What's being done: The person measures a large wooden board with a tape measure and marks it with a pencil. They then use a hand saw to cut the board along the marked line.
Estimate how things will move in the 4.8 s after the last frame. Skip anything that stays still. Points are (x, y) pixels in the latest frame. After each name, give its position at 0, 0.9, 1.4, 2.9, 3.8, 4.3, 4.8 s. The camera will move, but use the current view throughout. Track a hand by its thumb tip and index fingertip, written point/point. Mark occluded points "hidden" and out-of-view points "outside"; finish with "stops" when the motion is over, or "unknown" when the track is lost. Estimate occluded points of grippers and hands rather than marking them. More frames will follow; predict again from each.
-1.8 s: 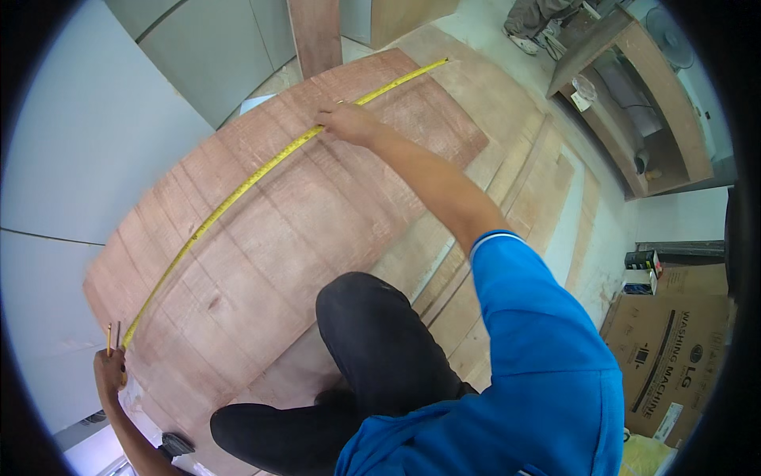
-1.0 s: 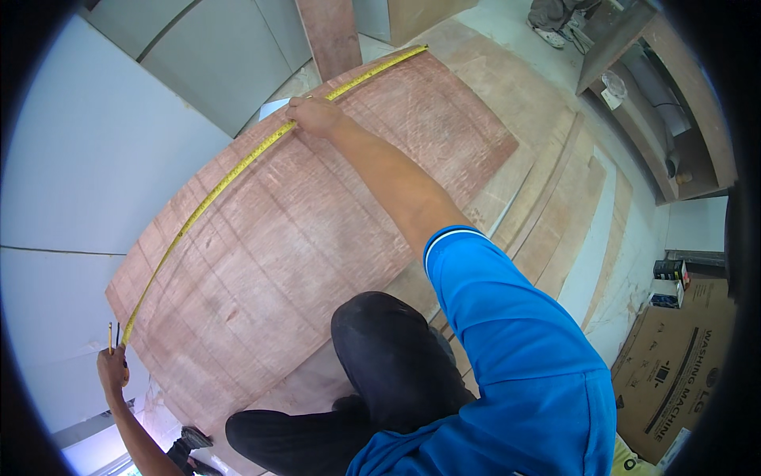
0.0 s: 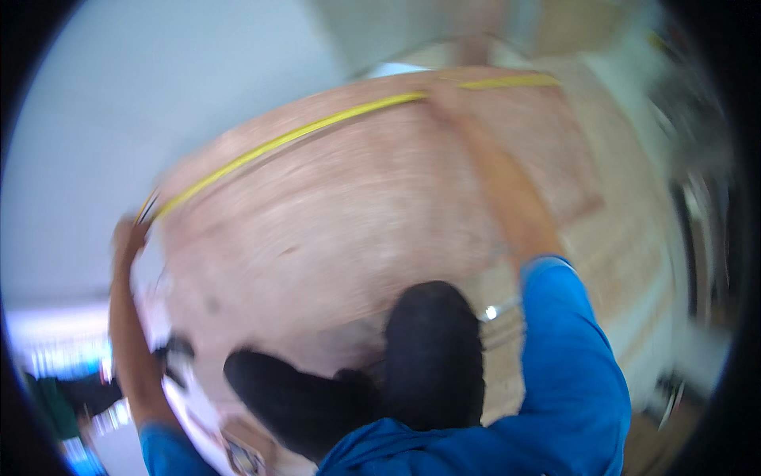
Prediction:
yellow tape measure: (327, 123) (302, 123) (278, 130) (283, 129) (340, 203) (444, 272) (381, 298)
yellow pencil: (145, 208) (189, 151) (187, 149) (185, 153) (306, 195) (404, 260) (372, 268)
left hand: (155, 213)/(150, 214) (185, 172)/(184, 171) (191, 162)/(183, 171) (190, 163)/(180, 172) (310, 222)/(301, 227) (384, 289)/(382, 281) (374, 300)/(344, 284)
right hand: (426, 98)/(426, 98) (432, 122)/(442, 99) (311, 121)/(317, 100) (242, 145)/(260, 126) (391, 185)/(405, 182) (494, 258)/(499, 262) (407, 290)/(419, 286)

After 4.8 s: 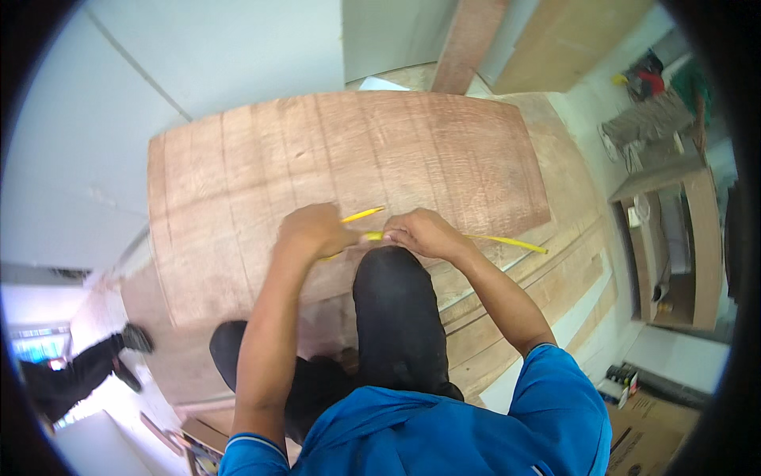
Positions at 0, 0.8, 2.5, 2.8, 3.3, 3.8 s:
yellow tape measure: (372, 237) (406, 184) (432, 200) stops
yellow pencil: (359, 215) (405, 180) hidden hidden (244, 349) (194, 378)
long narrow plywood plank: (468, 43) (468, 43) hidden hidden (209, 259) (266, 263)
left hand: (362, 242)/(331, 232) (408, 184)/(383, 183) unknown
right hand: (388, 237)/(396, 237) (500, 165)/(512, 165) (500, 164)/(514, 157) (491, 149)/(496, 139) (290, 146)/(272, 158) (318, 194)/(307, 189)

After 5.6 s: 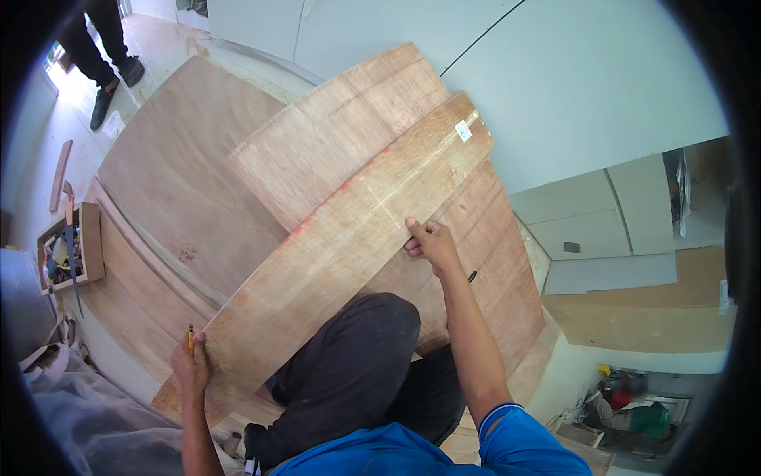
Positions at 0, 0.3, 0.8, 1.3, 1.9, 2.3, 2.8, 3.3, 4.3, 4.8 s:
long narrow plywood plank: (340, 246) (341, 249) (340, 245) (320, 268) (318, 270) (330, 256) (339, 247) (336, 248) (337, 244) (331, 255)
right hand: (408, 218)/(413, 237) (410, 222)/(415, 242) (408, 216)/(415, 236) (413, 213)/(419, 232) (411, 210)/(418, 230) (409, 212)/(431, 177) stops

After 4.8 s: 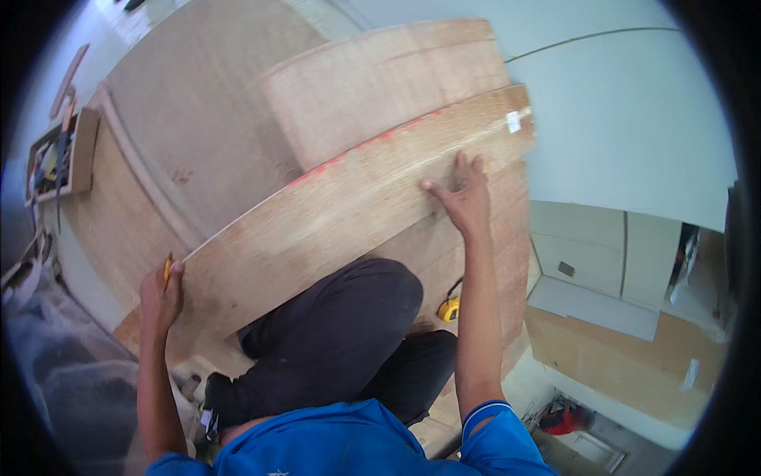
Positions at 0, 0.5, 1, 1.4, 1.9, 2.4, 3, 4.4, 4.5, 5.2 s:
yellow pencil: (168, 269) (169, 269) (171, 271) (170, 267) (169, 267) (169, 266) (167, 266) (502, 68) (486, 72) (204, 225)
long narrow plywood plank: (342, 211) (329, 216) (328, 218) (331, 218) (329, 219) (329, 218) (329, 217) (396, 200) (389, 192) (340, 192)
left hand: (176, 262)/(172, 272) (179, 260)/(173, 277) (180, 263)/(174, 278) (180, 261)/(174, 276) (179, 260)/(174, 277) (179, 261)/(173, 276) (177, 259)/(172, 272) (514, 77)/(508, 73) (509, 80)/(502, 75) (222, 222)/(214, 227)

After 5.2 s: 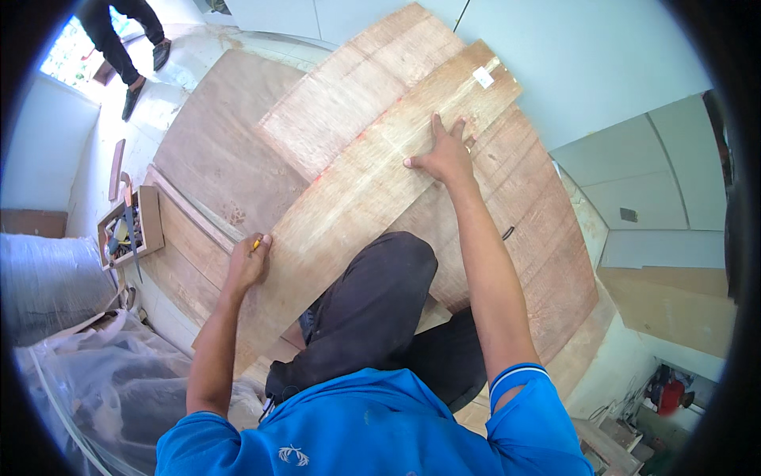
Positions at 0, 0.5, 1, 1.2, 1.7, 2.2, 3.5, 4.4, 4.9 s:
yellow tape measure: (475, 281) (475, 281) (475, 281) (475, 281) (475, 281) (475, 281) (475, 281) (456, 259) (413, 269)
yellow pencil: (256, 244) (246, 283) (542, 303) (312, 222) (322, 121) hidden (318, 179) (400, 242) (415, 273)
long narrow plywood plank: (361, 195) (380, 240) (516, 232) (537, 221) (540, 190) (664, 84) (558, 172) stops
left hand: (268, 238)/(265, 245) (283, 258)/(258, 239) (570, 276)/(591, 270) (360, 207)/(371, 200) (344, 132)/(360, 100) unknown
right hand: (413, 163)/(445, 116) (515, 286)/(499, 249) (538, 317)/(535, 300) (555, 310)/(553, 299) (562, 306)/(562, 291) (629, 168)/(601, 137) (453, 293)/(461, 271) (435, 254)/(461, 244) (427, 281)/(414, 278)

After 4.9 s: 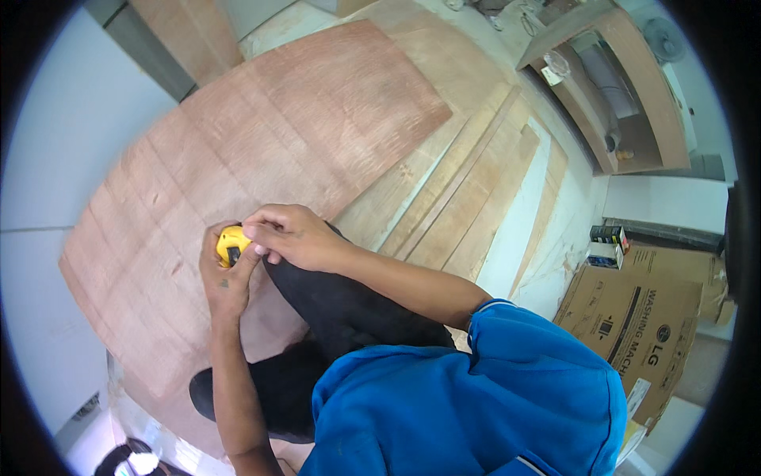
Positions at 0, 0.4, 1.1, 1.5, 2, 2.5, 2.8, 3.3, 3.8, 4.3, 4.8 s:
yellow tape measure: (233, 245) (302, 229) (283, 197) (338, 208) (319, 238) (275, 288) (266, 283) (271, 276) (269, 281) (269, 283) (274, 274)
yellow pencil: (250, 236) (277, 225) (132, 341) (166, 387) (182, 410) (168, 380) (164, 371) (167, 367) (168, 371) (170, 370) (162, 354)
left hand: (257, 241)/(244, 231) (295, 208)/(296, 214) (152, 345)/(152, 353) (175, 383)/(173, 382) (193, 392)/(185, 387) (175, 387)/(168, 395) (167, 383)/(168, 394) (175, 379)/(170, 387) (176, 382)/(169, 388) (175, 378)/(169, 383) (166, 367)/(164, 378)
right hand: (246, 230)/(255, 238) (306, 209)/(310, 210) (420, 107)/(416, 110) (447, 110)/(449, 113) (432, 124)/(432, 120) (450, 102)/(452, 101) (438, 102)/(445, 103) (443, 105)/(451, 107) (436, 106)/(448, 110) (439, 121)/(441, 127) (448, 134)/(445, 137)

